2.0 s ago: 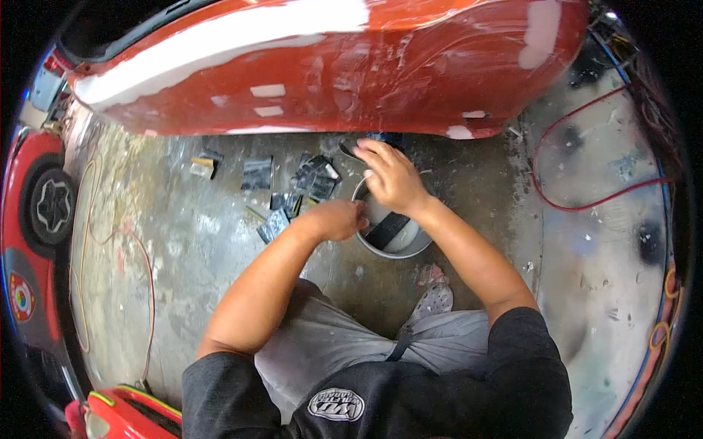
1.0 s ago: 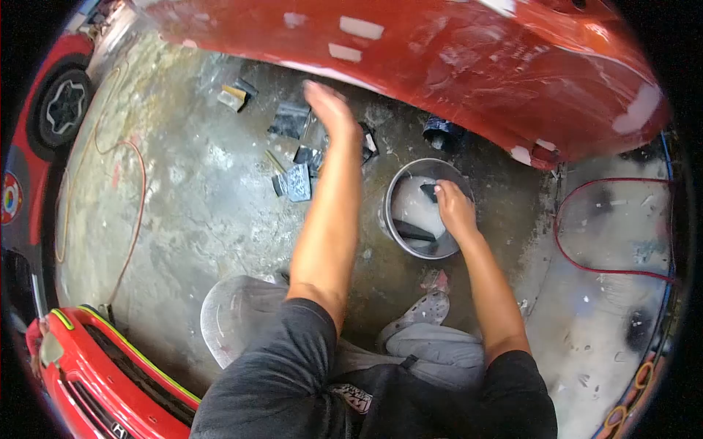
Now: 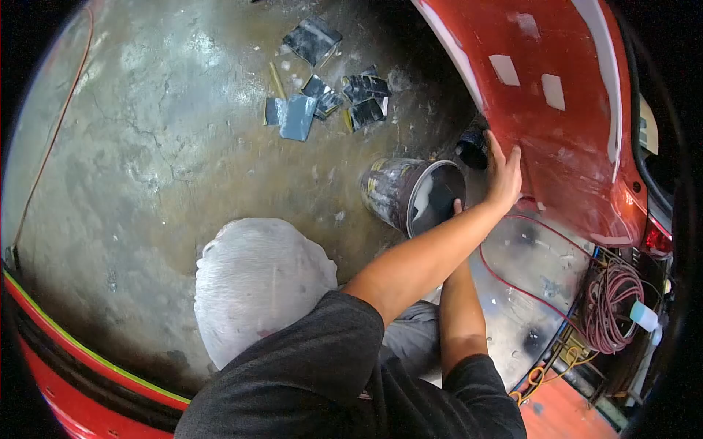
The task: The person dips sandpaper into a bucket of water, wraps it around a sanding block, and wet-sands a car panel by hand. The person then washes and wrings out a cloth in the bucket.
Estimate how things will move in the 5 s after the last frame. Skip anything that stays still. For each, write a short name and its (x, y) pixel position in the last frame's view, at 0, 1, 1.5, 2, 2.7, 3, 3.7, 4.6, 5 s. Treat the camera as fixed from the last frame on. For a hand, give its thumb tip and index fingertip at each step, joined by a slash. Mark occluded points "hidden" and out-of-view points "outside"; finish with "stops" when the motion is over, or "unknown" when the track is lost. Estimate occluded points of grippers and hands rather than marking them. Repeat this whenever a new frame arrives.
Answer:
grey bucket: (417, 198) (381, 178) (391, 185) (395, 185) (396, 187) (403, 192) (412, 197) stops
small dark sandpaper piece: (442, 202) (416, 181) (424, 189) (420, 183) (416, 180) (420, 183) (412, 174) stops
bunch of folded sandpaper sheets: hidden hidden hidden hidden (336, 153) (341, 149) (346, 78) (312, 57) (305, 70)
folded dark sandpaper sheet: hidden hidden hidden hidden hidden hidden hidden (460, 165) (480, 165)
left hand: (516, 146)/(487, 130) (497, 113)/(489, 84) (460, 179)/(453, 188) (354, 171)/(347, 164) (404, 185)/(401, 176) (414, 182)/(417, 177) (435, 108)/(435, 105) (360, 90)/(364, 51) (472, 170)/(503, 158)
right hand: (469, 204)/(467, 205) (424, 191)/(426, 184) (434, 189)/(436, 187) (429, 190)/(432, 185) (429, 194)/(431, 180) (433, 197)/(437, 180) (479, 136)/(458, 114) (479, 170)/(480, 145) (498, 163)/(482, 154)

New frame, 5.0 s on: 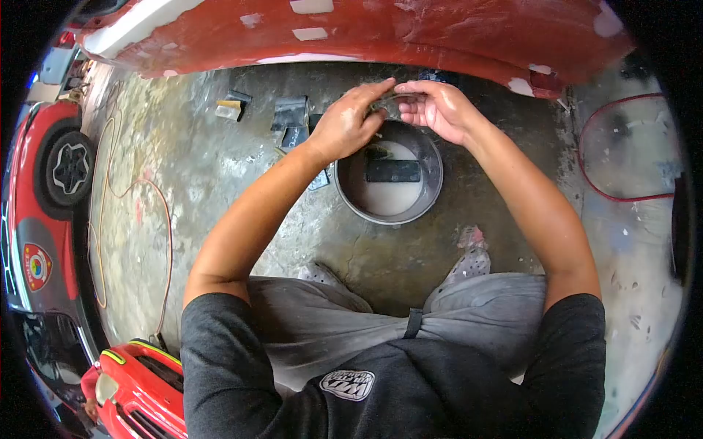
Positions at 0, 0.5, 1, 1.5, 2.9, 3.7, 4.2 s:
grey bucket: (389, 173) (402, 177) (407, 184) (411, 186) (407, 185) (412, 184) (406, 182)
folded dark sandpaper sheet: (391, 101) (372, 86) (448, 71) (459, 77) hidden hidden hidden
left hand: (382, 112)/(390, 76) (368, 79)/(376, 82) (431, 51)/(420, 69) (440, 58)/(442, 65) (278, 57)/(280, 60) (231, 57)/(226, 68) (177, 69)/(179, 72)
right hand: (412, 81)/(398, 89) (435, 168)/(429, 149) (448, 170)/(460, 153) (458, 173)/(468, 156) (448, 167)/(465, 147) (456, 172)/(464, 152) (457, 173)/(464, 149)

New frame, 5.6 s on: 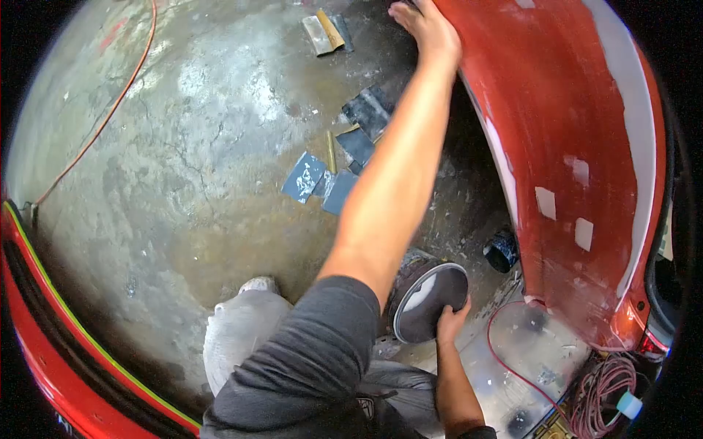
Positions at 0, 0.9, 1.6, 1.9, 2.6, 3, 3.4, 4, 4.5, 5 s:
grey bucket: (426, 299) (431, 302) (425, 297) (426, 301) (428, 294) (425, 292) (412, 278) (415, 282) stops
folded dark sandpaper sheet: hidden (471, 77) (502, 115) (513, 131) (509, 117) (516, 163) (527, 234) (523, 244) (515, 264) (522, 260)
left hand: outside/(394, 4) (504, 92)/(458, 57) (495, 44)/(453, 4) (533, 168)/(511, 117) (532, 128)/(494, 85) (537, 171)/(503, 129) (540, 240)/(517, 200) (541, 245)/(512, 213) (530, 263)/(513, 240) (536, 255)/(514, 231)

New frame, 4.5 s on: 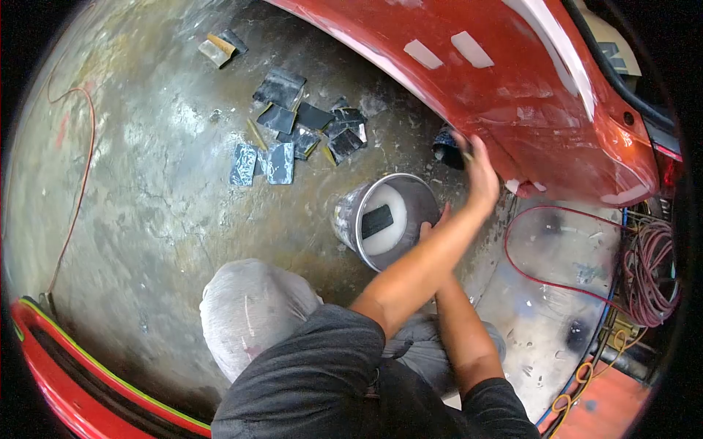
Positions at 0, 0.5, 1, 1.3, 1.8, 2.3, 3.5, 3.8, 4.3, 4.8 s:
black sanding block: (377, 221) (377, 221) (377, 221) (377, 221) (377, 221) hidden (469, 202) (463, 195) (459, 184) (461, 135)
folded dark sandpaper sheet: (462, 146) (457, 132) (298, 16) (288, 15) (403, 111) hidden (472, 188) (466, 181) (461, 174) (463, 125)
left hand: (472, 134)/(450, 127) (462, 116)/(436, 112) (301, 5)/(288, 5) outside/(283, 2) (400, 101)/(403, 102) (388, 214)/(378, 209) (468, 172)/(472, 172) (459, 182)/(461, 177) (461, 179)/(443, 183) (399, 49)/(373, 48)
right hand: (424, 224)/(449, 203) (426, 221)/(449, 203) (428, 222)/(449, 201) (429, 225)/(450, 203) (420, 224)/(422, 193) (361, 239)/(350, 230) (467, 205)/(489, 179) (461, 205)/(485, 177) (456, 199)/(483, 167) (376, 232)/(377, 225)

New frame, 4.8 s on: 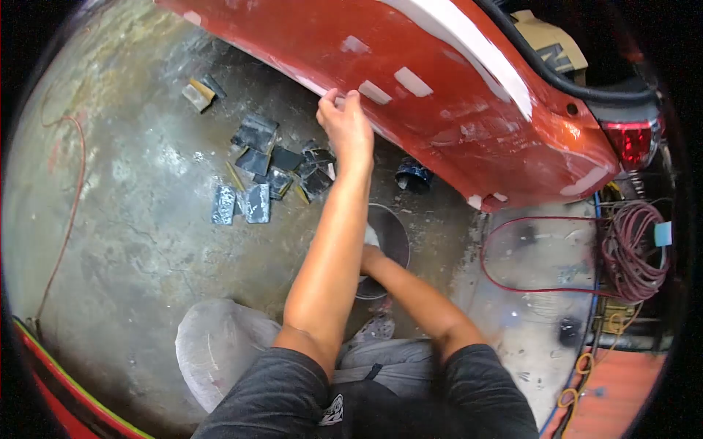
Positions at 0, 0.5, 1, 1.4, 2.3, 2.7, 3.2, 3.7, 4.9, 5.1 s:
black sanding block: (410, 158) (390, 77) (406, 91) (406, 106) (389, 191) (384, 199) (362, 184) (382, 182) (379, 178) (376, 177)
folded dark sandpaper sheet: (414, 148) (410, 80) (426, 92) (426, 108) (393, 177) (385, 182) (350, 166) (263, 194) stops
large dark sandpaper sheet: hidden hidden hidden hidden hidden hidden hidden hidden (306, 142) (310, 163)
left hand: (353, 90)/(333, 91) (354, 96)/(345, 103) (355, 96)/(346, 103) (365, 84)/(346, 109) (360, 134)/(373, 144) (378, 174)/(375, 176) (347, 163)/(335, 156) (255, 190)/(232, 191) (291, 140)/(295, 127) (292, 141)/(300, 126)
right hand: (350, 263)/(351, 256) (423, 96)/(389, 65) (434, 108)/(405, 87) (432, 114)/(402, 90) (394, 162)/(385, 164) (387, 171)/(375, 176) (376, 188)/(371, 176) (390, 189)/(387, 171) (384, 186)/(389, 166) (382, 187)/(385, 167)

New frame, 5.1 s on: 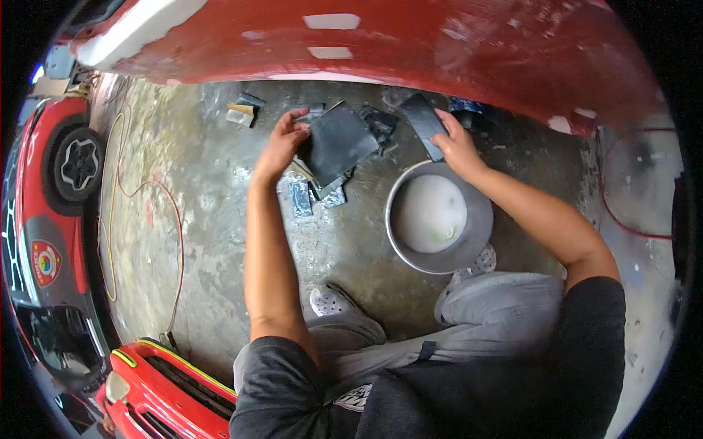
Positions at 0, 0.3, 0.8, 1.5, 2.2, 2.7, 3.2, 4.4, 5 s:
black sanding block: (425, 126) (416, 125) (390, 125) (342, 150) (332, 161) (376, 135) hidden (291, 42) (328, 44)
large dark sandpaper sheet: (338, 143) (431, 245) (399, 204) (332, 129) (330, 142) (368, 134) hidden (289, 43) (326, 44)
left hand: (307, 132)/(311, 113) (428, 214)/(442, 213) (436, 195)/(442, 181) (314, 148)/(318, 127) (304, 154)/(309, 135) (317, 118)/(316, 108) (283, 81)/(292, 92) (273, 64)/(295, 63) (272, 64)/(298, 64)
right hand: (434, 137)/(433, 111) (431, 141)/(417, 112) (418, 130)/(395, 115) (354, 163)/(346, 108) (343, 131)/(343, 88) (383, 151)/(366, 109) (444, 215)/(444, 200) (316, 35)/(268, 42) (350, 28)/(295, 40)

